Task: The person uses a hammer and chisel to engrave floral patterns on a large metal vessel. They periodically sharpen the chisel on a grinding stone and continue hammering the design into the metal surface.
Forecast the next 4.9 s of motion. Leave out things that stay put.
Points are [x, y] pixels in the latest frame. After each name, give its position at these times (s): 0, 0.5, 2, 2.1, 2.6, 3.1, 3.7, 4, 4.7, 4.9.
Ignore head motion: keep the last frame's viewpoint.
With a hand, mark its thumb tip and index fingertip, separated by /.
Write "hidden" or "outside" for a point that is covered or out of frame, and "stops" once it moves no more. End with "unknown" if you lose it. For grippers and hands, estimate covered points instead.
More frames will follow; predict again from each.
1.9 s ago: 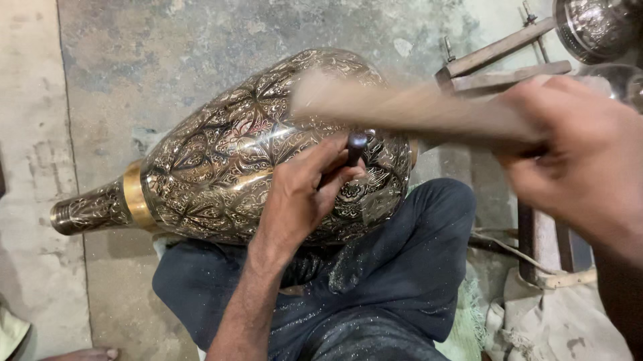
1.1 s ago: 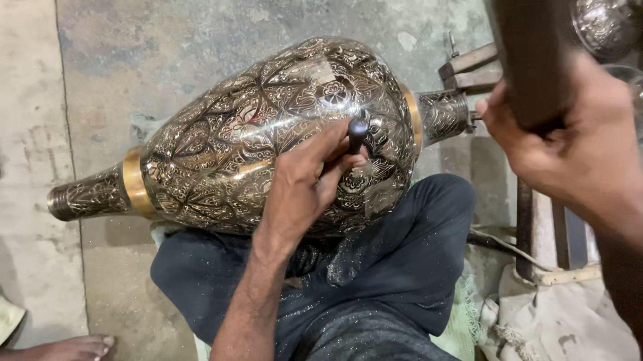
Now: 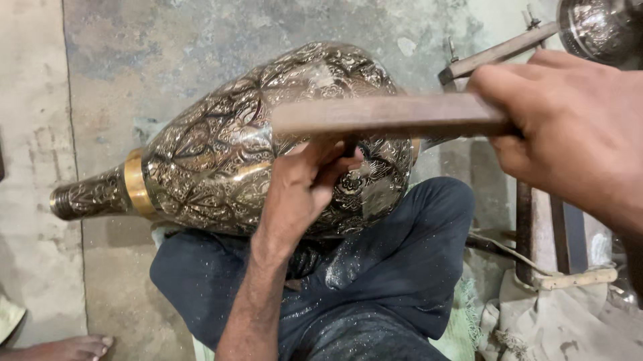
wooden mallet stick: [394, 116] [384, 120] [272, 68] [307, 89] [314, 121] [332, 137] [262, 136] [241, 91] [331, 100] [384, 94]
dark metal chisel: [350, 147] [344, 150] [327, 149] [325, 149] [322, 154] [321, 164] [315, 163] [313, 160] [273, 173] [288, 164]
left hand: [343, 158]/[354, 136] [342, 158]/[346, 131] [327, 160]/[332, 139] [324, 159]/[332, 148] [325, 160]/[326, 153] [321, 163]/[326, 155] [326, 169]/[319, 159] [327, 168]/[322, 157] [301, 164]/[287, 157] [309, 165]/[285, 147]
right hand: [508, 125]/[491, 99] [498, 128]/[480, 97] [452, 78]/[450, 65] [476, 106]/[468, 77] [466, 118]/[460, 96] [455, 133]/[447, 99] [441, 122]/[425, 88] [422, 115]/[411, 77] [462, 96]/[451, 70] [468, 102]/[455, 66]

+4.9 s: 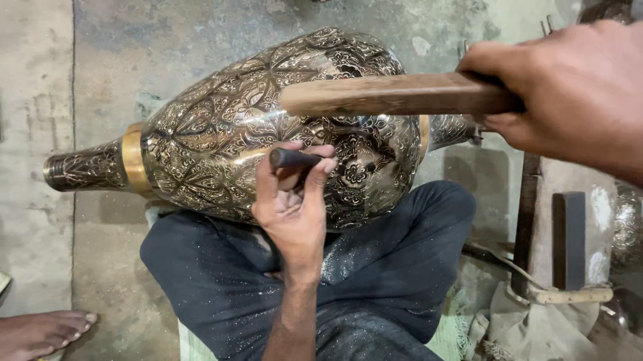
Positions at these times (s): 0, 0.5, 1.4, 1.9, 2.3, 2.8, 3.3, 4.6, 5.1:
wooden mallet stick: [402, 95] [388, 103] [305, 152] [289, 159] [324, 136] [301, 154] [294, 162] [236, 190] [244, 192]
dark metal chisel: [299, 158] [314, 157] [310, 177] [308, 187] hidden hidden hidden hidden hidden
left hand: [321, 161]/[298, 141] [332, 164]/[315, 141] [329, 165]/[319, 154] [328, 168]/[319, 161] [320, 162]/[311, 149] [324, 168]/[313, 158] [319, 168]/[303, 152] [316, 168]/[305, 167] [315, 172]/[305, 167]
right hand: [488, 110]/[477, 74] [484, 89]/[493, 87] [440, 126]/[413, 90] [457, 121]/[423, 88] [440, 117]/[425, 84] [438, 101]/[420, 88] [421, 97]/[410, 81] [393, 119]/[393, 90] [398, 121]/[390, 105]

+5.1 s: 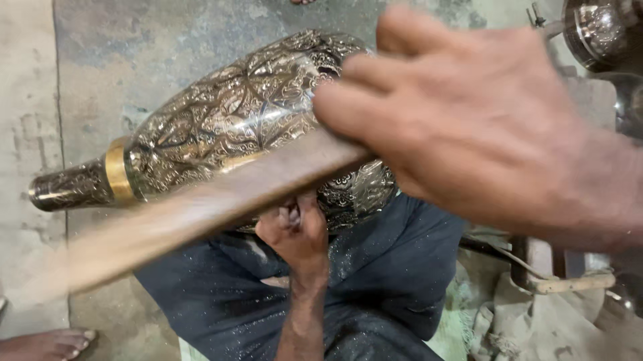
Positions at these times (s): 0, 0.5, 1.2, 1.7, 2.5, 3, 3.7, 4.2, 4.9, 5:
wooden mallet stick: [226, 201] [256, 190] [270, 189] [246, 184] [209, 223] [302, 120] [439, 186] [450, 194] [472, 208] [516, 235]
dark metal chisel: hidden hidden hidden hidden hidden [218, 174] [422, 155] [420, 171] [418, 176] [417, 178]
left hand: [303, 177]/[293, 173] [304, 179]/[292, 180] [302, 189]/[292, 191] [299, 180]/[285, 176] [307, 186]/[311, 201] [246, 169]/[215, 159] [399, 151]/[431, 149] [398, 171]/[428, 168] [395, 174]/[423, 173] [394, 175]/[420, 176]
right hand: [371, 125]/[361, 109] [360, 121]/[363, 101] [365, 118]/[387, 105] [376, 143]/[363, 93] [341, 140]/[341, 122] [435, 123]/[427, 88] [437, 237]/[444, 223] [443, 233]/[462, 216] [444, 230]/[453, 226] [451, 228]/[461, 232]

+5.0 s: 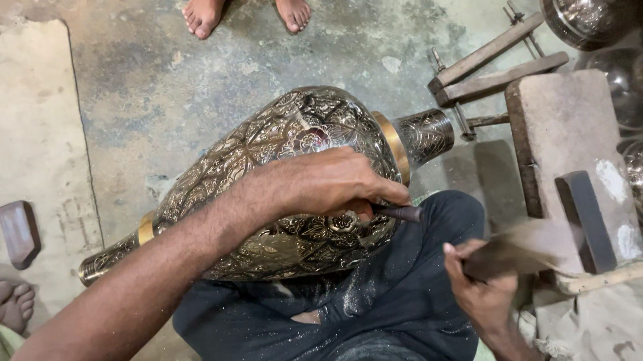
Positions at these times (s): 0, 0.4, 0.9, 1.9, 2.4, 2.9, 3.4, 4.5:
wooden mallet stick: [517, 251] [519, 239] [462, 178] [423, 166] [417, 152] [434, 135] [370, 147] [400, 139]
dark metal chisel: [397, 212] [394, 206] [373, 174] [364, 176] [342, 161] [333, 166] [327, 174] [251, 145]
left hand: [374, 212]/[400, 208] [369, 205]/[401, 199] [362, 184]/[382, 166] [337, 178]/[371, 161] [332, 175]/[349, 155] [323, 182]/[335, 161] [325, 184]/[324, 159] [278, 158]/[265, 135]
right hand: [449, 250]/[460, 253] [454, 247]/[469, 249] [458, 235]/[473, 219] [455, 217]/[460, 194] [456, 207]/[467, 187] [465, 186]/[467, 165] [458, 176]/[451, 156] [451, 185]/[456, 174]

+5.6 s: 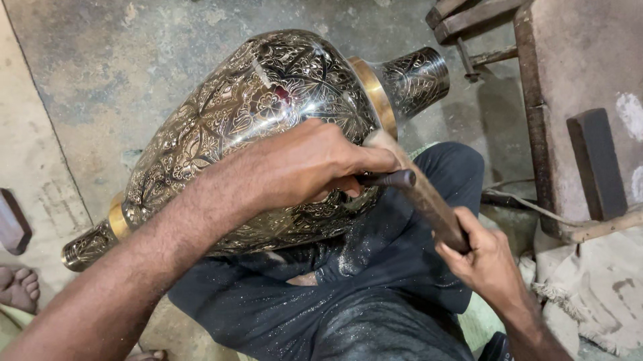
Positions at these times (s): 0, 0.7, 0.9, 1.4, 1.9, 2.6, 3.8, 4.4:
wooden mallet stick: [420, 193] [436, 185] [451, 178] [427, 185] [425, 184] [419, 176] [456, 170] [528, 136]
dark metal chisel: [385, 179] [381, 182] [380, 181] [378, 184] [373, 180] [369, 177] [369, 173] [369, 170]
left hand: [354, 167]/[400, 163] [362, 171]/[394, 167] [351, 171]/[398, 165] [353, 181]/[391, 170] [350, 179]/[386, 167] [345, 177]/[375, 165] [337, 181]/[365, 168] [329, 180]/[370, 161]
right hand: [437, 245]/[442, 227] [432, 234]/[443, 223] [435, 231]/[449, 222] [431, 230]/[447, 221] [425, 234]/[438, 225] [433, 230]/[442, 217] [434, 215]/[449, 213] [440, 195]/[453, 191]

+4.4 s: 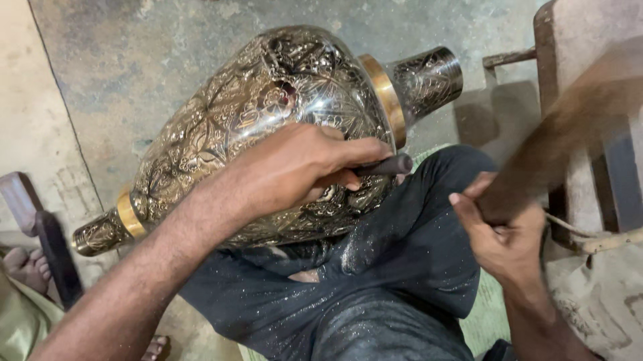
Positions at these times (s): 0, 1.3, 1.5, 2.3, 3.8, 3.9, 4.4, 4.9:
wooden mallet stick: [558, 135] [489, 162] [493, 163] [532, 119] [461, 154] [575, 147] [565, 130] [483, 142]
dark metal chisel: [383, 165] [379, 160] [378, 162] [376, 162] [371, 158] [373, 150] [367, 151] [360, 144]
left hand: [341, 174]/[385, 156] [344, 169]/[371, 156] [345, 171]/[368, 162] [334, 168]/[376, 152] [345, 164]/[373, 152] [338, 161]/[370, 150] [333, 164]/[366, 149] [343, 162]/[358, 145]
right hand: [457, 194]/[471, 191] [452, 196]/[465, 195] [448, 193]/[461, 194] [472, 194]/[491, 184] [458, 198]/[473, 187] [466, 183]/[486, 181] [474, 187]/[489, 182] [481, 194]/[490, 181]

